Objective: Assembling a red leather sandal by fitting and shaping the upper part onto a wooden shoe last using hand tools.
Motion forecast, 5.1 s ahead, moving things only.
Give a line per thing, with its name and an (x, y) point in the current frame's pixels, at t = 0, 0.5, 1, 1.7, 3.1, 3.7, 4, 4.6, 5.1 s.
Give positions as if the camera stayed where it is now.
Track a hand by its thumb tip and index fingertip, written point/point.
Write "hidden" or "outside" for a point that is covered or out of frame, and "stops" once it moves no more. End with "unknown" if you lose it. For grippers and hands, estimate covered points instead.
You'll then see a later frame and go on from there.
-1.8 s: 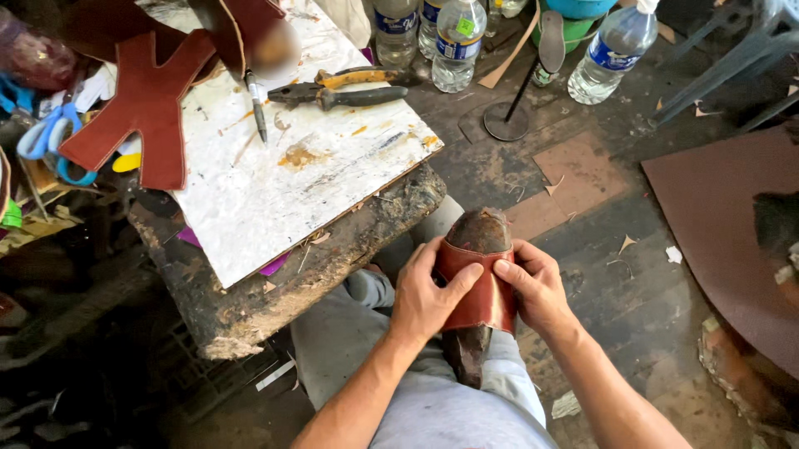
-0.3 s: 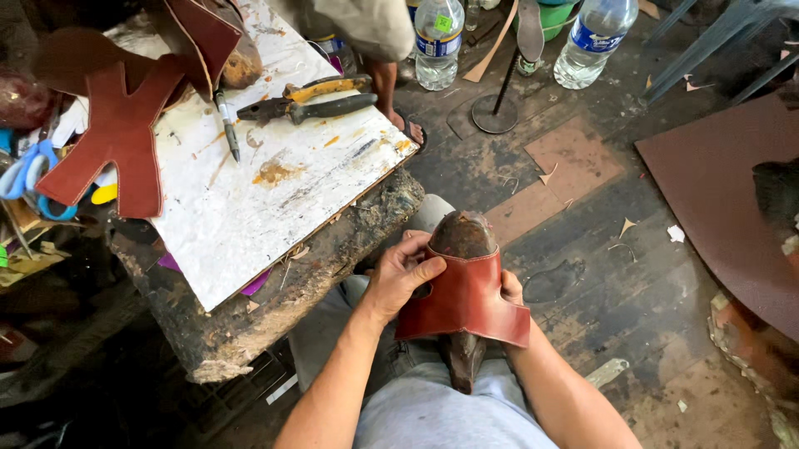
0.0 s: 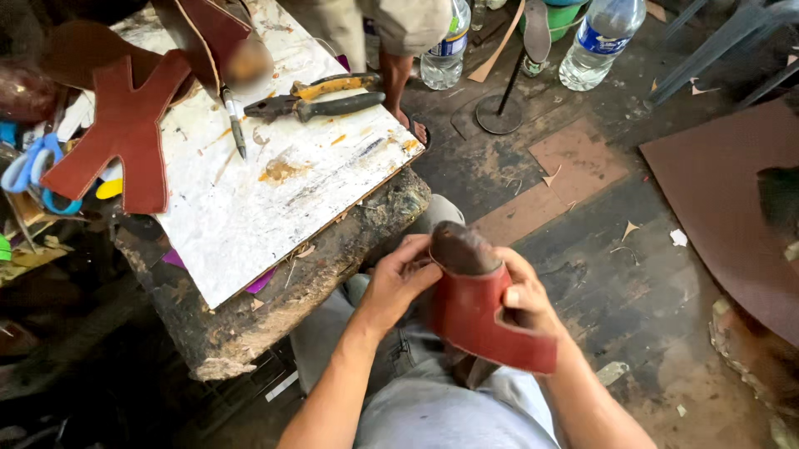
wooden shoe last: (468, 281) (395, 308) (316, 346) (310, 412) (430, 363) (450, 327) (456, 309) (448, 304) (441, 303)
red leather sandal upper: (477, 312) (426, 313) (305, 377) (261, 400) (435, 310) (476, 316) (475, 314) (467, 325) (392, 350)
left hand: (445, 269)/(445, 239) (413, 350)/(347, 270) (302, 367)/(303, 339) (269, 383)/(290, 386) (443, 307)/(441, 289) (455, 289)/(449, 287) (461, 307)/(449, 281) (485, 329)/(468, 299) (467, 303)/(451, 307)
right hand: (507, 302)/(489, 264) (416, 358)/(418, 328) (331, 411)/(330, 382) (321, 377)/(311, 360) (475, 334)/(492, 285) (471, 324)/(481, 284) (472, 323)/(483, 280) (469, 317)/(472, 276) (474, 305)/(472, 278)

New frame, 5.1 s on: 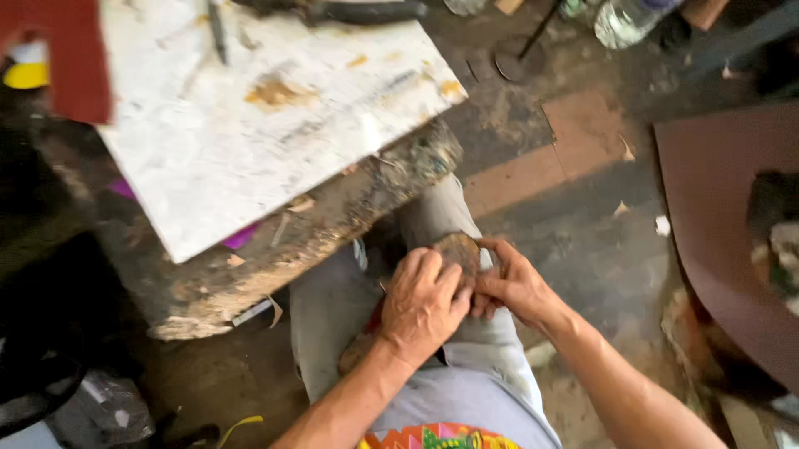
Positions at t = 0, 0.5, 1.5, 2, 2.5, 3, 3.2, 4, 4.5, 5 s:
wooden shoe last: (437, 274) (398, 310) (387, 314) (412, 301) (405, 317) (396, 323) (397, 321) (403, 310) stops
yellow and black pliers: (325, 9) (325, 9) (325, 9) (325, 9) (325, 9) (325, 9) (325, 9) (501, 76) (486, 260) (494, 250)
left hand: (469, 283)/(451, 285) (460, 294)/(448, 276) (444, 281)/(434, 278) (468, 281)/(445, 264) (472, 277)/(444, 266) (470, 287)/(440, 276) (466, 291)/(437, 268) (464, 285)/(433, 262) (470, 284)/(436, 256) (465, 282)/(437, 253)
right hand: (470, 280)/(471, 250) (450, 253)/(452, 221) (32, 192)/(28, 188) (459, 225)/(458, 230) (440, 249)/(442, 258) (445, 258)/(440, 265) (442, 259)/(432, 261) (503, 113)/(495, 111) (490, 287)/(488, 264) (494, 278)/(505, 271)

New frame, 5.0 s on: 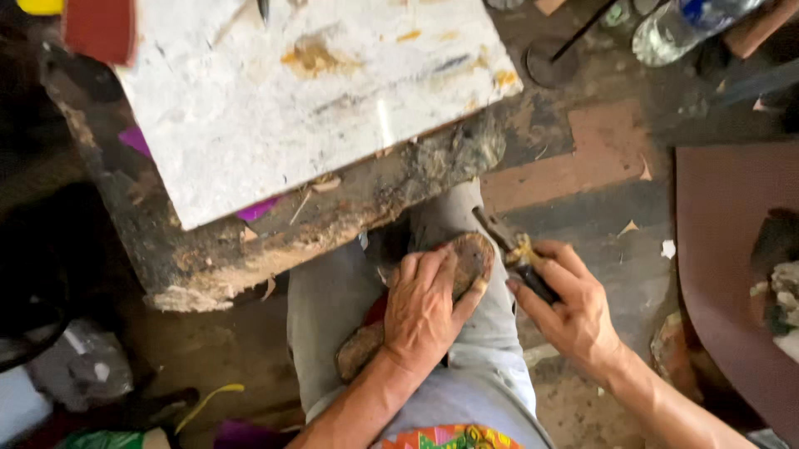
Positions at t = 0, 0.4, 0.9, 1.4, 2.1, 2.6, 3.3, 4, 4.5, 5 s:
red leather sandal upper: (377, 309) (374, 310) (374, 310) (374, 309) (374, 310) (402, 282) (404, 276) (373, 309) stops
yellow and black pliers: (518, 256) (495, 276) (497, 273) (518, 263) (496, 273) (524, 265) (473, 245) (458, 231) (454, 231) (469, 245)
left hand: (483, 286)/(456, 251) (481, 293)/(450, 272) (483, 291)/(454, 261) (482, 287)/(454, 256) (481, 286)/(450, 275) (479, 287)/(446, 284) (481, 291)/(444, 296) (481, 299)/(445, 291) (483, 297)/(452, 271) (480, 296)/(451, 259)
right hand: (515, 286)/(526, 279) (501, 307)/(499, 283) (505, 296)/(510, 278) (512, 293)/(519, 261) (494, 303)/(495, 274) (511, 293)/(528, 271) (476, 270)/(473, 251) (456, 254)/(461, 251) (460, 260)/(469, 259) (471, 276)/(480, 267)

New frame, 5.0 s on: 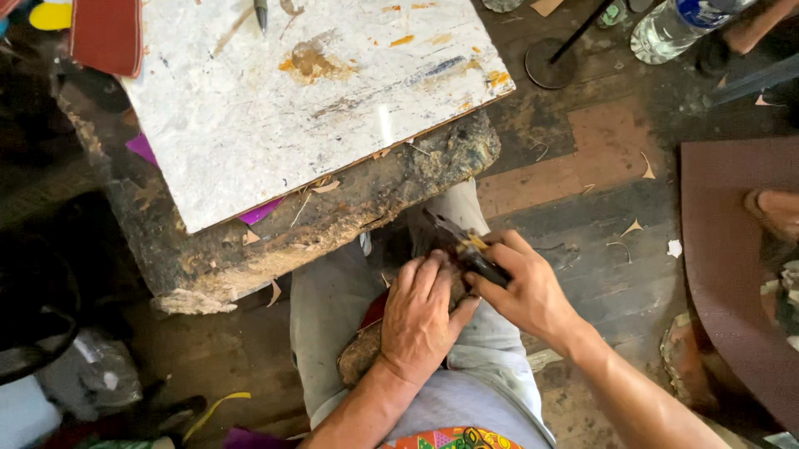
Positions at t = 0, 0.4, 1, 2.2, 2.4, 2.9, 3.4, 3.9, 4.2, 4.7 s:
red leather sandal upper: (376, 309) (374, 310) (372, 311) (401, 285) (432, 262) (434, 262) (431, 261) (403, 286) (400, 289) (428, 265)
yellow and black pliers: (469, 248) (505, 265) (499, 272) (512, 274) (494, 275) (495, 273) (543, 259) (479, 282) (478, 284) (505, 268)
left hand: (480, 298)/(451, 262) (481, 291)/(449, 260) (476, 297)/(444, 261) (476, 297)/(445, 278) (479, 298)/(442, 297) (476, 301)/(442, 301) (474, 295)/(446, 289) (471, 298)/(441, 296) (473, 299)/(438, 303) (473, 296)/(439, 305)
right hand: (471, 278)/(480, 269) (501, 293)/(509, 274) (501, 302)/(502, 281) (503, 302)/(524, 299) (499, 306)/(497, 280) (501, 302)/(498, 281) (521, 283)/(535, 277) (486, 308)/(491, 297) (493, 310)/(489, 288) (504, 298)/(516, 287)

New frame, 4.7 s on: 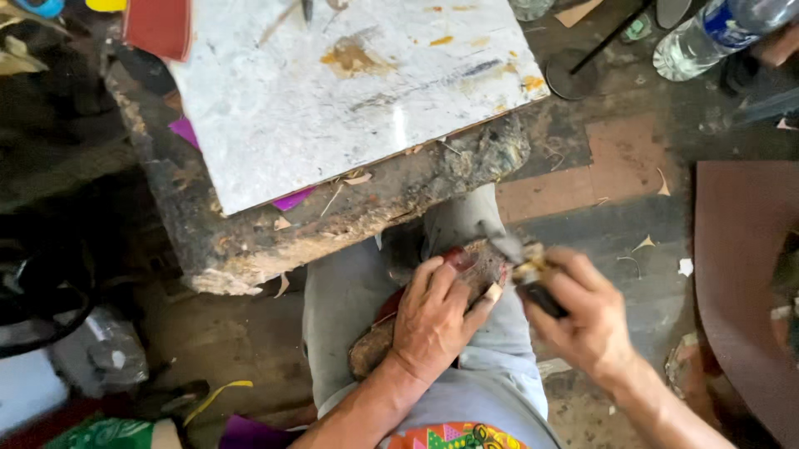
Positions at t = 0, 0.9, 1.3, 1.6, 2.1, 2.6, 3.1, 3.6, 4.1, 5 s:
wooden shoe last: (431, 308) (431, 299) (435, 296) (430, 295) (422, 297) (420, 294) (425, 295) (432, 297) (433, 302) (438, 298)
red leather sandal upper: (453, 259) (455, 254) (460, 252) (453, 249) (387, 274) (380, 275) (386, 274) (381, 274) (475, 289) (475, 290)
yellow and black pliers: (527, 268) (406, 48) stops
left hand: (497, 292)/(462, 299) (495, 289)/(459, 287) (498, 289)/(459, 288) (492, 288)/(456, 285) (480, 290)/(481, 285) (473, 293)/(478, 294) (481, 292)/(482, 295) (485, 294)/(482, 287) (483, 290)/(490, 279) (484, 291)/(487, 281)
right hand: (526, 296)/(539, 286) (507, 233)/(507, 231) (494, 284)/(501, 283) (486, 280)/(485, 278) (490, 275)/(499, 266) (472, 132)/(507, 79) (462, 125)/(498, 72) (443, 153)/(464, 155) (534, 263)/(529, 249) (483, 287)/(488, 281)

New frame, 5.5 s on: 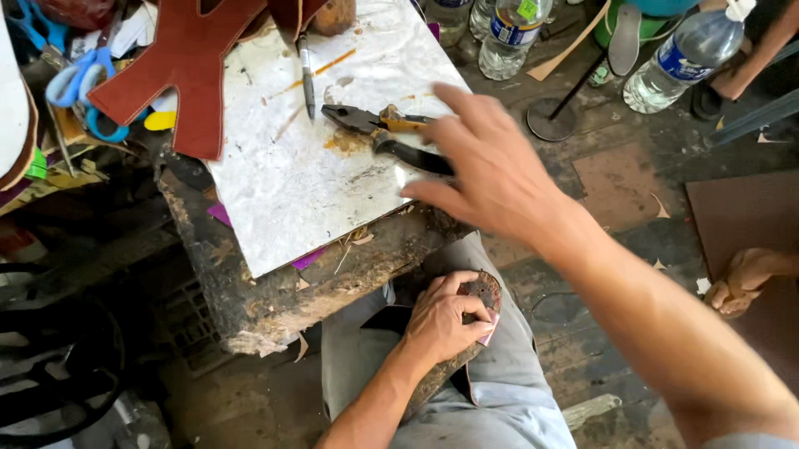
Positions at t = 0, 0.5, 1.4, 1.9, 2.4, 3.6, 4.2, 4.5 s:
yellow and black pliers: (387, 128) (562, 322) (542, 366) (540, 356) (529, 357) (618, 358) (516, 349) (551, 298)
left hand: (486, 327)/(489, 324) (478, 322)/(481, 323) (479, 327)/(479, 322) (478, 323)/(481, 319) (474, 333)/(481, 312) (474, 340)/(482, 308) (473, 335)/(486, 299) (474, 339)/(465, 281)
right hand: (401, 191)/(431, 141) (547, 347)/(551, 336) (526, 374)/(536, 366) (525, 371)/(537, 364) (519, 381)/(528, 364) (583, 368)/(592, 360) (512, 379)/(533, 381) (540, 324)/(546, 325)

